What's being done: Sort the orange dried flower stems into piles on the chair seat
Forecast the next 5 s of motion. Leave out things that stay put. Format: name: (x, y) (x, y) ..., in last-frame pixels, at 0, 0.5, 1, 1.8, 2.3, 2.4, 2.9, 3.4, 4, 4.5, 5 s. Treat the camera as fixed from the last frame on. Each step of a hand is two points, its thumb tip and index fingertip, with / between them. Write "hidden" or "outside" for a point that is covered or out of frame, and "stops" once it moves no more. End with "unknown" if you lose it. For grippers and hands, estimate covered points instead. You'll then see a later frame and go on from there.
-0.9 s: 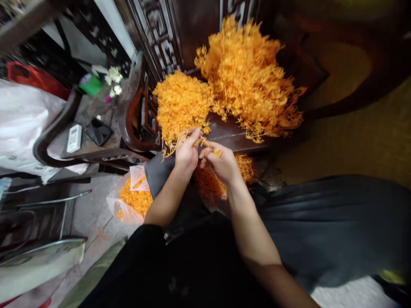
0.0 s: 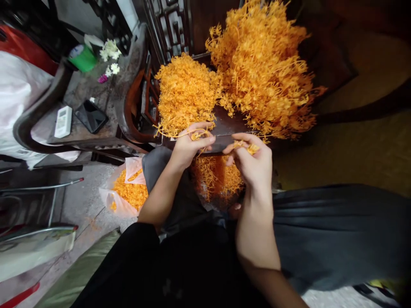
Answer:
orange dried flower stem: (194, 135) (229, 137) (240, 149) hidden hidden hidden hidden hidden hidden hidden hidden
small bunch of orange flower bits: (250, 148) (230, 156) (377, 189) outside (385, 171) (361, 163) (225, 152) (230, 123) hidden hidden hidden
left hand: (217, 137)/(212, 126) (214, 154)/(221, 157) (238, 162)/(234, 164) (207, 171)/(202, 166) unknown
right hand: (234, 148)/(231, 138) (216, 150)/(212, 139) (391, 165)/(362, 159) outside/(398, 162) (374, 146)/(365, 147) (345, 143)/(335, 144) (221, 139)/(220, 141) (219, 115)/(221, 121) (199, 114)/(200, 110) unknown

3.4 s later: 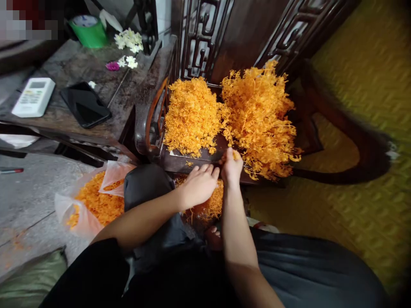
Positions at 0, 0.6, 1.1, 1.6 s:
left hand: (215, 181)/(217, 171) (197, 173)/(193, 162) (191, 169)/(186, 163) (192, 154)/(186, 154)
right hand: (229, 146)/(225, 150) (207, 137)/(205, 133) unknown

